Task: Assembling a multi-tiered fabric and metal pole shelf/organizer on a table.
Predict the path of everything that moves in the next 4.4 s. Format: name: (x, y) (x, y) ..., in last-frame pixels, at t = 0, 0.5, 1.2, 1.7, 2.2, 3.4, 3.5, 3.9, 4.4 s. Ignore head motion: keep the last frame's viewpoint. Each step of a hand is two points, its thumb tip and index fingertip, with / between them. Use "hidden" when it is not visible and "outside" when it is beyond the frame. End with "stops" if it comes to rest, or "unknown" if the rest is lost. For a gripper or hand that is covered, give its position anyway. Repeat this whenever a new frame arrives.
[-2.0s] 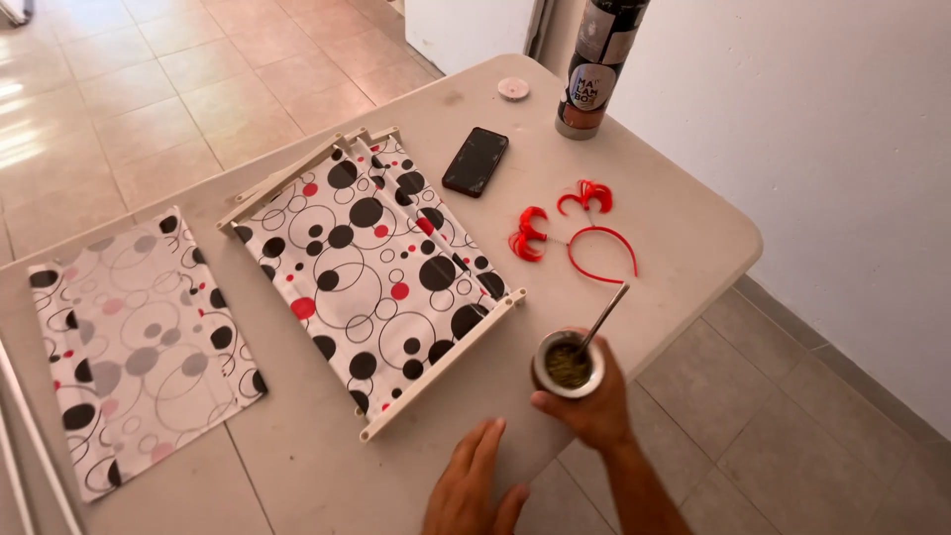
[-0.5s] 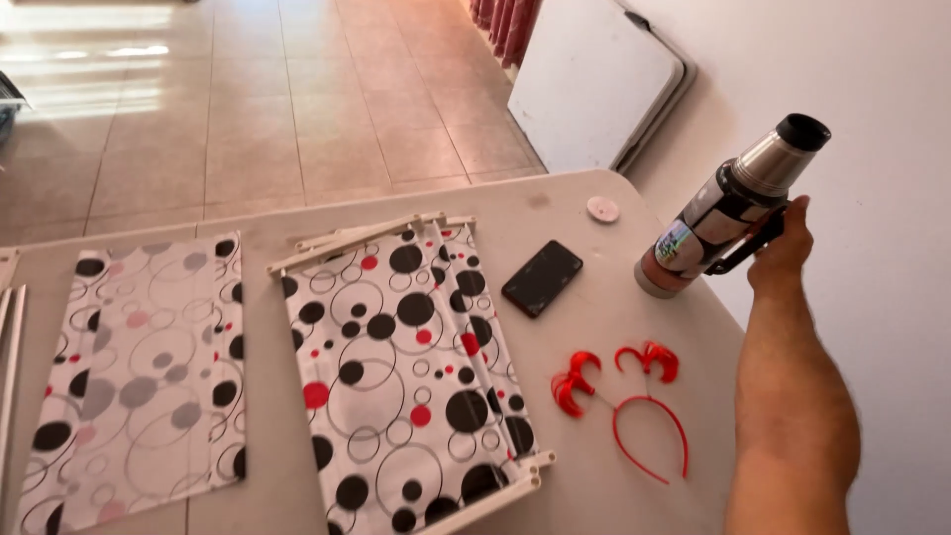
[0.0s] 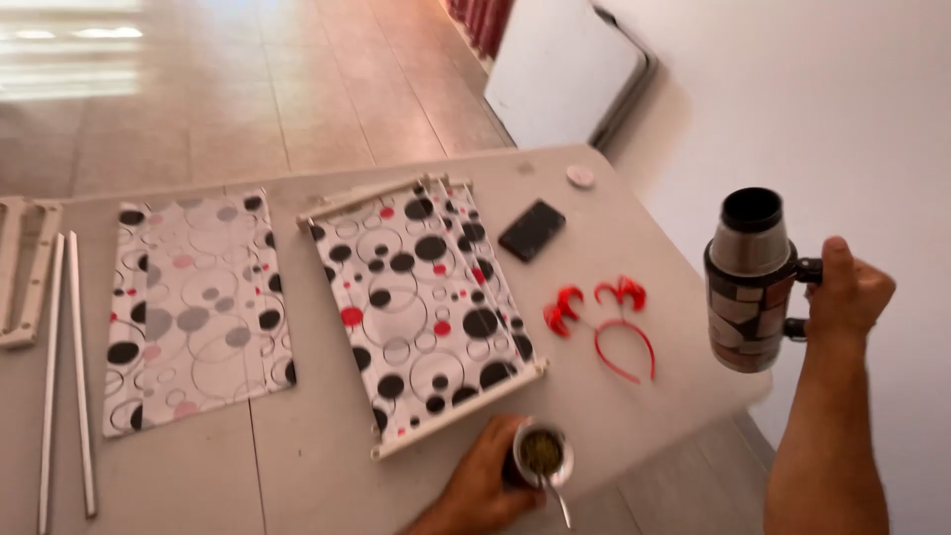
steel thermos with stickers: (749, 285) (720, 530) (688, 516) (688, 508) (693, 510) (822, 336) (820, 331) (811, 323) (788, 333)
left hand: (541, 497)/(533, 422) outside outside stops
right hand: (827, 236)/(824, 290) (782, 468)/(814, 522) (717, 466)/(777, 517) (715, 459)/(771, 499) (721, 462)/(780, 503) (929, 365)/(865, 372) (919, 361)/(857, 367) (909, 353)/(850, 356) (601, 484)/(643, 406)

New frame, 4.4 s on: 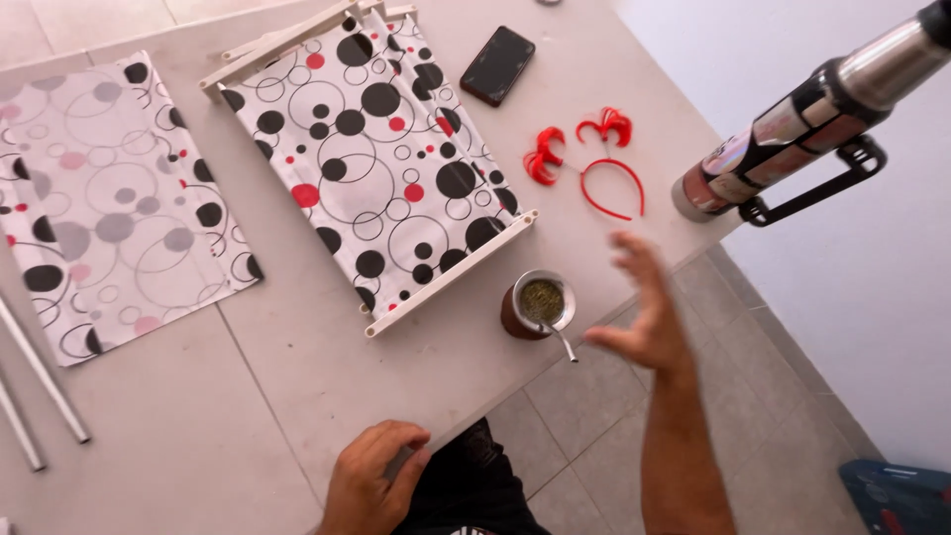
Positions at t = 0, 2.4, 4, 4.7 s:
mate cup with metal straw: (536, 306) (375, 385) hidden hidden
left hand: (426, 451)/(427, 442) (431, 461)/(434, 450) outside outside
right hand: (600, 322)/(638, 240) (305, 455)/(414, 270) (355, 449)/(352, 425) (331, 460)/(328, 446)

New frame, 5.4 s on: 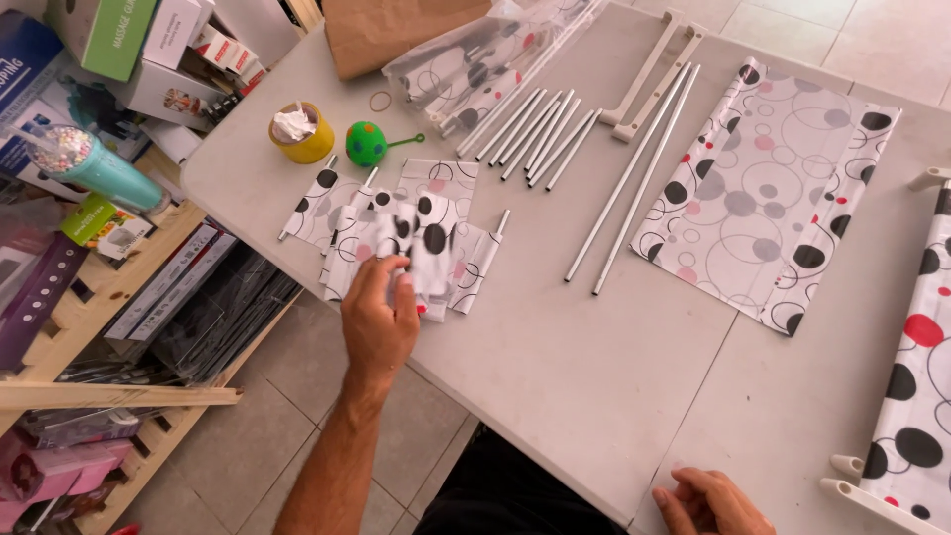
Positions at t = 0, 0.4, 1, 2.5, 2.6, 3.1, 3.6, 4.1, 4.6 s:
stack of small dotted fabric panels: (404, 253) (411, 249) (422, 238) (433, 271) (428, 275) (590, 381) (579, 392) stops
small dotted fabric panel: hidden hidden hidden (329, 230) (329, 230) (419, 250) (443, 269) (464, 290) (424, 259)
short metal rod: (352, 213) (352, 213) (352, 213) (352, 213) (352, 213) (362, 202) (429, 222) (520, 255) (582, 163)
short metal rod: hidden hidden hidden hidden hidden (496, 262) (498, 281) (494, 305) (486, 294)
left hand: (402, 278)/(405, 262) (467, 294)/(445, 241) (480, 295)/(460, 257) (382, 321)/(372, 290) (380, 319)/(376, 292) (358, 231)/(348, 221) (396, 241)/(387, 234) (446, 252)/(442, 242) (371, 222)/(360, 216)
right hand: (659, 484)/(673, 478) (663, 486)/(675, 479) (529, 332)/(535, 309) (442, 199)/(423, 166) (456, 203)/(455, 197) (657, 417)/(705, 360) (618, 368)/(661, 307) (612, 243)/(608, 243) (567, 185)/(566, 178)

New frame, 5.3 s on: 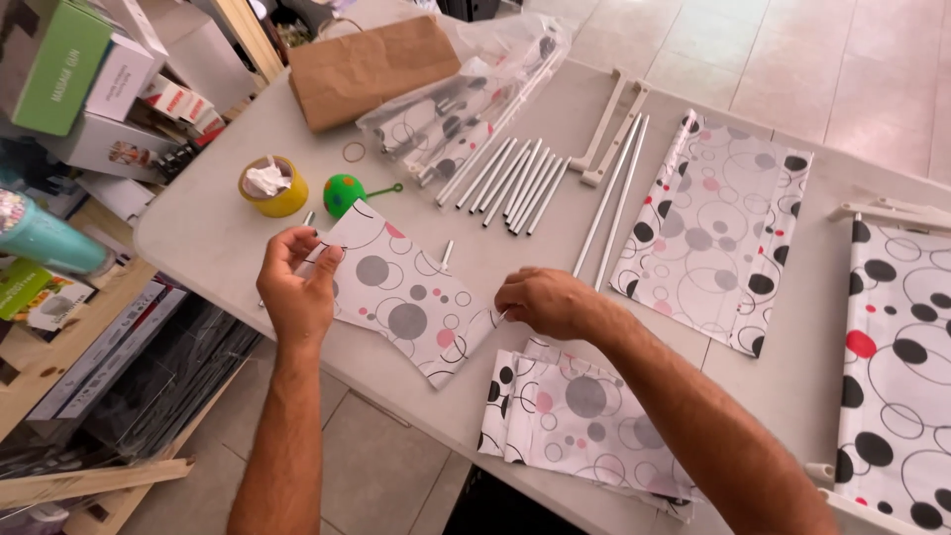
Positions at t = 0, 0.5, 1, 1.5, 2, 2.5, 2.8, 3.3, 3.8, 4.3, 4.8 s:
stack of small dotted fabric panels: (582, 419) (582, 419) (582, 419) (582, 419) (605, 438) (611, 431) (599, 425) stops
small dotted fabric panel: (398, 294) (408, 296) (392, 301) (569, 358) (609, 420) (613, 419) (602, 419) stops
small dotted fabric panel: (309, 260) (309, 260) (309, 260) (309, 260) (309, 260) (309, 260) (309, 260) (395, 306) (413, 319) (430, 341) (437, 333)
short metal rod: (473, 349) (459, 297) (545, 196) hidden hidden hidden hidden hidden hidden hidden hidden
short metal rod: (446, 259) (446, 259) (446, 259) (446, 259) (446, 259) (446, 259) (446, 259) (468, 313) (529, 204) hidden hidden
short metal rod: (302, 227) (302, 227) (302, 227) (302, 227) (302, 227) (302, 227) (302, 227) (334, 287) (348, 286) (373, 271) (477, 158)
left hand: (336, 244)/(312, 234) (381, 326)/(389, 319) (366, 334)/(361, 323) (637, 507)/(625, 431) (559, 506)/(570, 423) (554, 425)/(541, 357) (460, 326)/(431, 298) (466, 340)/(462, 330) (482, 365)/(466, 345) (360, 300)/(348, 292) (359, 303)/(350, 292)
right hand: (509, 316)/(505, 315) (516, 273)/(510, 267) (520, 215)/(528, 212) (608, 407)/(598, 401) (676, 451)/(695, 399) (721, 454)/(734, 407) (744, 451)/(759, 410) (497, 286)/(516, 260) (549, 151)/(553, 153) (445, 210)/(445, 196) (527, 142)/(520, 146)

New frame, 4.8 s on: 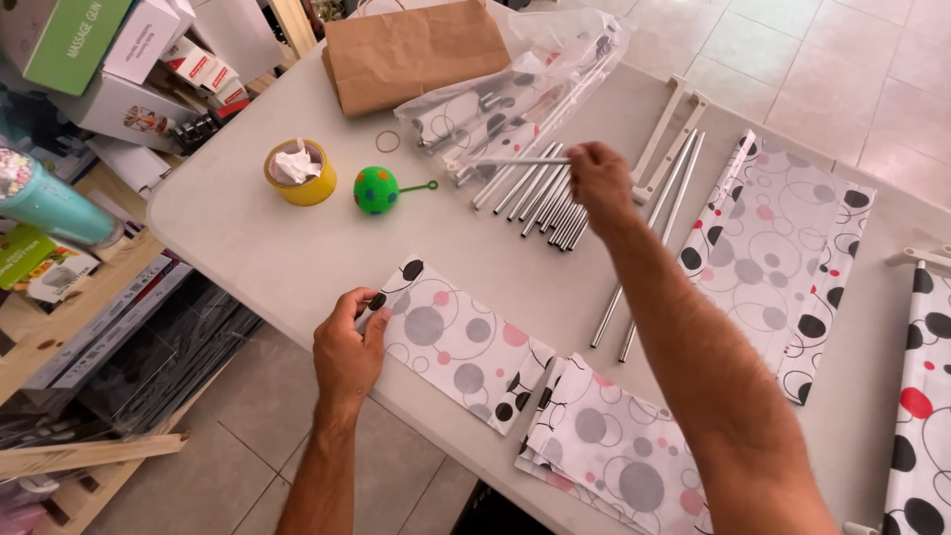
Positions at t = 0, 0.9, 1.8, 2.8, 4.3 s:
stack of small dotted fabric panels: (617, 450) (617, 450) (653, 451) (512, 358) (457, 359)
small dotted fabric panel: (461, 342) (613, 393) (696, 474) (517, 364) (435, 339)
short metal rod: (520, 160) (574, 183) stops
large dotted fabric panel: (776, 260) (776, 260) (776, 260) (776, 260) (847, 285)
left hand: (385, 307)/(376, 293) (467, 369)/(432, 332) (585, 430)/(568, 408) (438, 333)/(429, 308) (816, 401)/(816, 343)
right hand: (577, 149)/(567, 152) (718, 393)/(736, 323) (729, 499)/(774, 484) (661, 503)/(690, 456) outside

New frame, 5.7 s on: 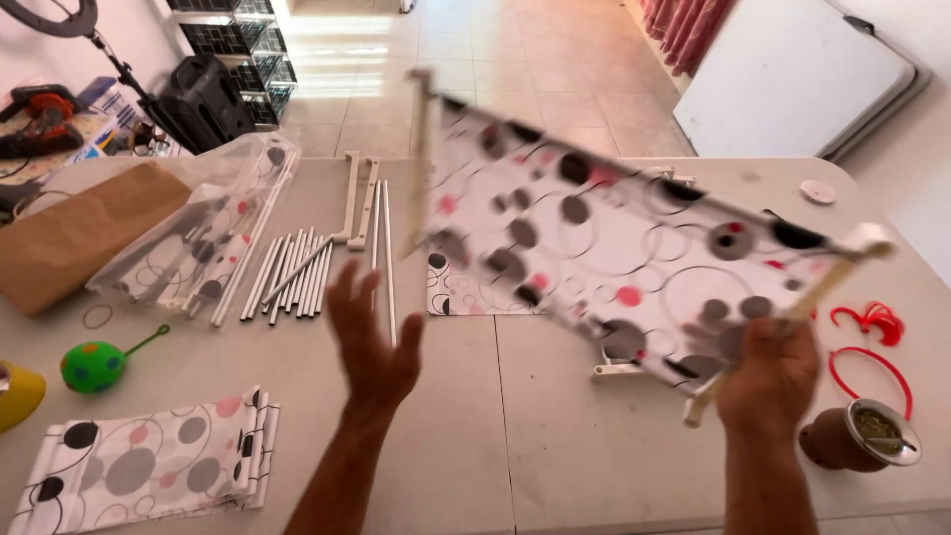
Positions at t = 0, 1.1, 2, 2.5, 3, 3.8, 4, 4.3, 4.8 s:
dotted fabric shelf tier with plastic ends: (617, 245) (356, 321) (336, 446) (357, 459) (340, 458) (348, 466) (335, 469) (414, 436) (521, 440)
left hand: (418, 319)/(376, 277) (663, 398)/(649, 379) (520, 361)/(505, 357) (519, 356)/(510, 363) (520, 372)/(501, 388) (529, 363)/(506, 386) (534, 359)/(503, 389) (554, 348)/(549, 311) (521, 462)/(518, 454)
right hand: (750, 316)/(753, 312) (576, 422)/(592, 413) (535, 356)/(517, 342) (543, 354)/(529, 338) (542, 368)/(522, 349) (558, 381)/(548, 342) (549, 520)/(535, 501) (560, 516)/(569, 483) (576, 451)/(578, 389)

